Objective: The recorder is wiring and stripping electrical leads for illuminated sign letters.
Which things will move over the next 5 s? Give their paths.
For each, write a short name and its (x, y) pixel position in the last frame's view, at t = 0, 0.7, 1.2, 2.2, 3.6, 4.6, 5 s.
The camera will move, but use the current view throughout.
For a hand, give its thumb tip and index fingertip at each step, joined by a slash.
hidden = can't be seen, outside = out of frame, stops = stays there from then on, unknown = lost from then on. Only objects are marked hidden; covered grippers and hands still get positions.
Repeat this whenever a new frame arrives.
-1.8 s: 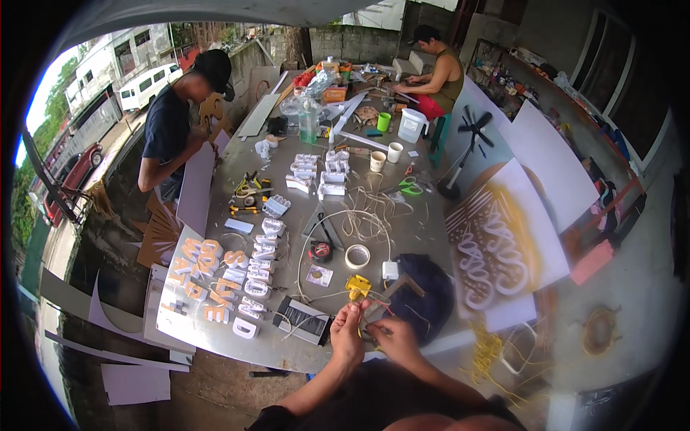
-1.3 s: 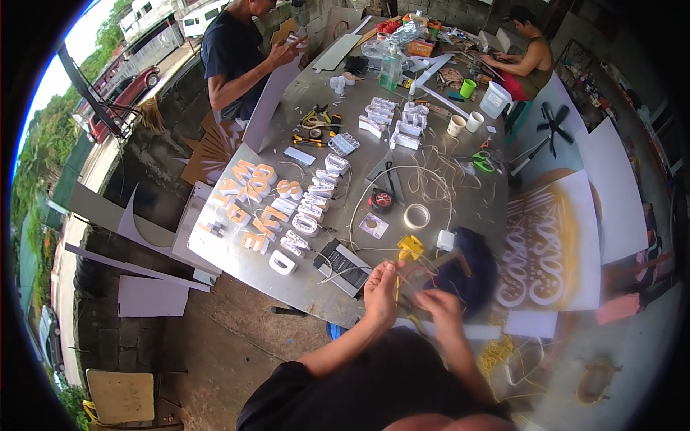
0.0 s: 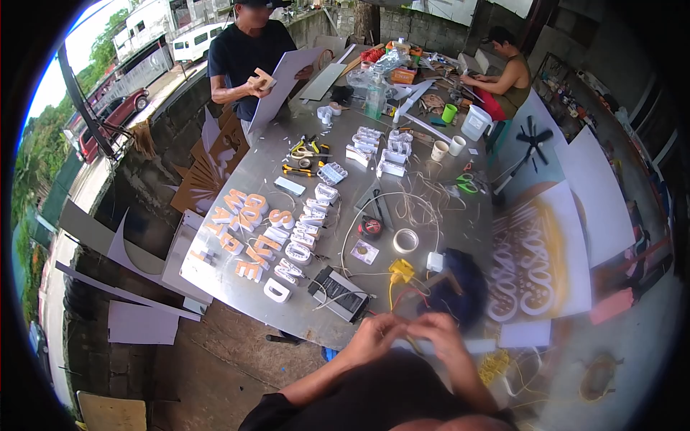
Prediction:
short white wire lead: (408, 322) (399, 304) (383, 325) (397, 336) (404, 348) (404, 341) (401, 338)
left hand: (404, 327)/(407, 325) (396, 308)/(397, 310) (386, 323)/(384, 320) (398, 339)/(396, 336) (403, 349)/(402, 347) (402, 343)/(401, 343) (401, 344)/(398, 340)
right hand: (409, 329)/(407, 327) (405, 305)/(402, 301) (408, 330)/(415, 309) (412, 342)/(407, 336) (418, 350)/(414, 346) (420, 348)/(415, 342) (410, 341)/(410, 337)

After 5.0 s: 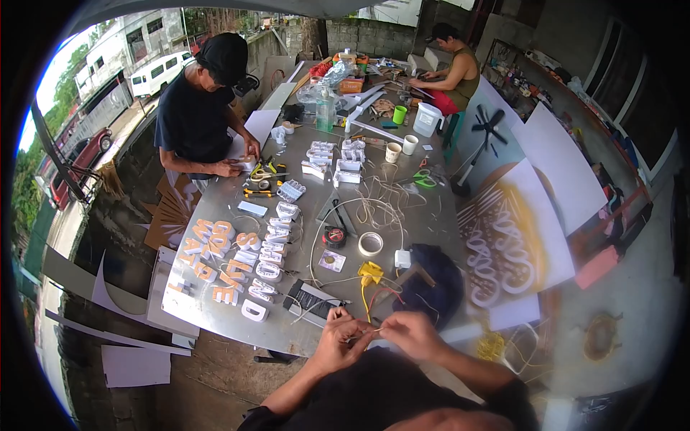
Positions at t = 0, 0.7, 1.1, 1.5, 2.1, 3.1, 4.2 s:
short white wire lead: (374, 331) (372, 332) (375, 333) (377, 333) (377, 335) (374, 334) (425, 319)
left hand: (375, 337)/(371, 333) (375, 333)/(374, 335) (375, 337)/(373, 336) (375, 335)/(372, 332) (377, 337)/(377, 337) (372, 339)/(370, 338) (426, 321)/(424, 321)
right hand: (383, 332)/(383, 329) (388, 341)/(380, 332) (382, 338)/(383, 332) (383, 333)/(380, 336) (386, 340)/(384, 335) (379, 338)/(380, 338) (441, 313)/(443, 293)

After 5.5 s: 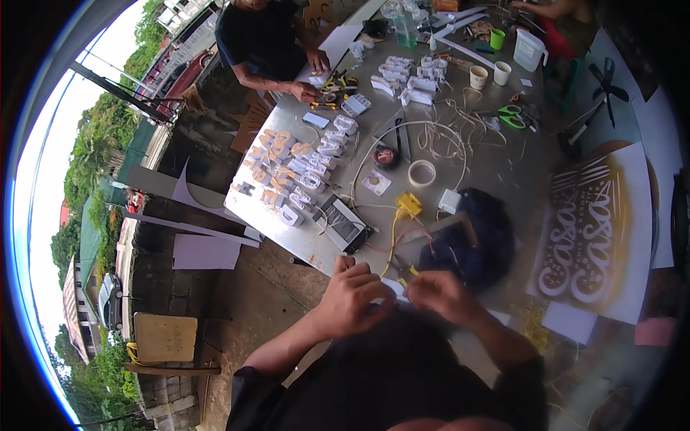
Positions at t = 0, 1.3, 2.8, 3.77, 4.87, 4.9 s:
short white wire lead: (397, 294) (401, 284) (408, 298) (409, 294) (396, 220) (394, 217)
left hand: (385, 301)/(386, 296) (393, 301)/(394, 294) (401, 300)/(403, 300) (403, 300)/(402, 297) (389, 227)/(392, 229) (387, 223)/(392, 224)
right hand: (409, 296)/(409, 291) (412, 299)/(412, 289) (420, 309)/(417, 299) (420, 308)/(417, 297) (457, 302)/(473, 283) (448, 325)/(467, 306)

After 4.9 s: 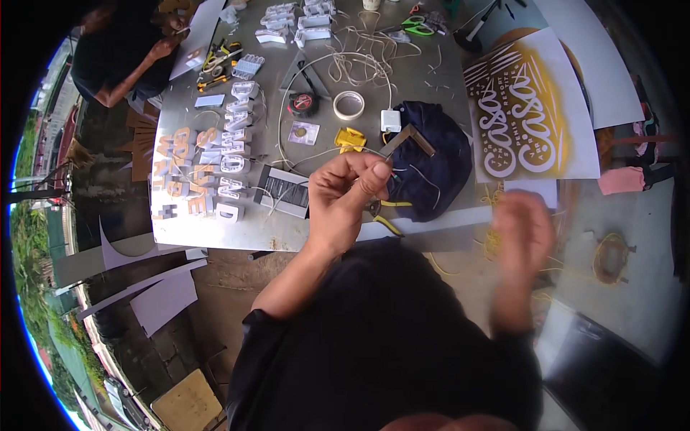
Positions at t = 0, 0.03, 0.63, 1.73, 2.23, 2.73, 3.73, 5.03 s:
short white wire lead: (386, 162) (385, 159) (354, 181) (367, 237) (361, 238) (362, 229) (362, 225) (349, 235)
left hand: (383, 172)/(384, 172) (381, 167)/(384, 167) (345, 184)/(349, 174) (365, 241)/(368, 243) (358, 243)/(360, 241) (359, 237)/(358, 229) (364, 243)/(371, 235) (346, 245)/(351, 243)
right hand: (495, 216)/(496, 193) (509, 241)/(511, 215) outside (378, 247)/(370, 236) (369, 243)/(370, 238) (379, 222)/(373, 224) (368, 239)/(364, 232) (357, 243)/(352, 236)

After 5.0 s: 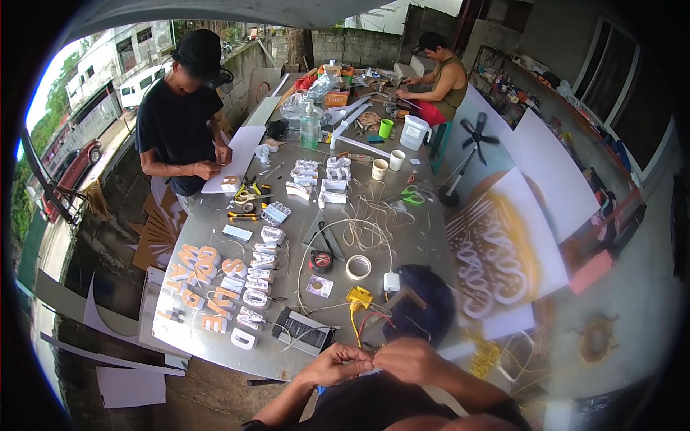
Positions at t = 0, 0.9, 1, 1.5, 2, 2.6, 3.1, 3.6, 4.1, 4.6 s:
short white wire lead: (373, 361) (373, 352) (370, 356) (373, 373) (360, 360) (395, 323) (406, 320) (397, 309) (374, 307) (297, 264)
left hand: (369, 369)/(372, 368) (369, 366)/(368, 364) (368, 371)/(370, 370) (369, 385)/(373, 382) (358, 364)/(356, 362) (394, 324)/(398, 324) (407, 307)/(408, 308) (390, 293)/(391, 297) (364, 297)/(357, 291) (230, 385)/(234, 383)
right hand: (381, 366)/(378, 360) (385, 359)/(380, 343) (386, 366)/(376, 352) (381, 378)/(382, 373) (392, 353)/(394, 342) (402, 349)/(404, 341) (408, 336)/(406, 334) (404, 326)/(402, 323) (384, 326)/(386, 327) (308, 284)/(306, 279)

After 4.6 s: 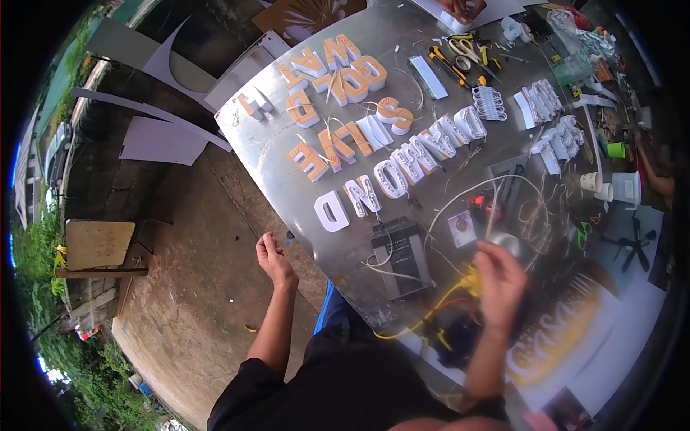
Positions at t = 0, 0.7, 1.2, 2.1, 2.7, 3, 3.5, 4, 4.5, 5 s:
short white wire lead: (491, 219) (397, 70) (379, 68) (375, 68) hidden hidden hidden hidden hidden hidden
short white wire lead: (474, 345) (474, 345) (474, 345) (474, 345) (474, 345) (474, 345) (474, 345) (474, 345) (469, 337) (482, 366)
left hand: (268, 235)/(275, 233) (280, 224)/(294, 215) (280, 224)/(295, 215) (284, 225)/(295, 218) (273, 221)/(292, 222) (305, 293)/(300, 295) (330, 284)/(324, 284) (338, 312)/(327, 305) (340, 321)/(330, 316) (463, 372)/(463, 360)
right hand: (479, 256)/(482, 246) (404, 93)/(405, 90) (391, 81)/(392, 80) (384, 84)/(389, 80) (398, 328)/(405, 319) (414, 372)/(419, 368) outside (499, 402)/(500, 399) (467, 341)/(470, 342) (478, 373)/(480, 372)

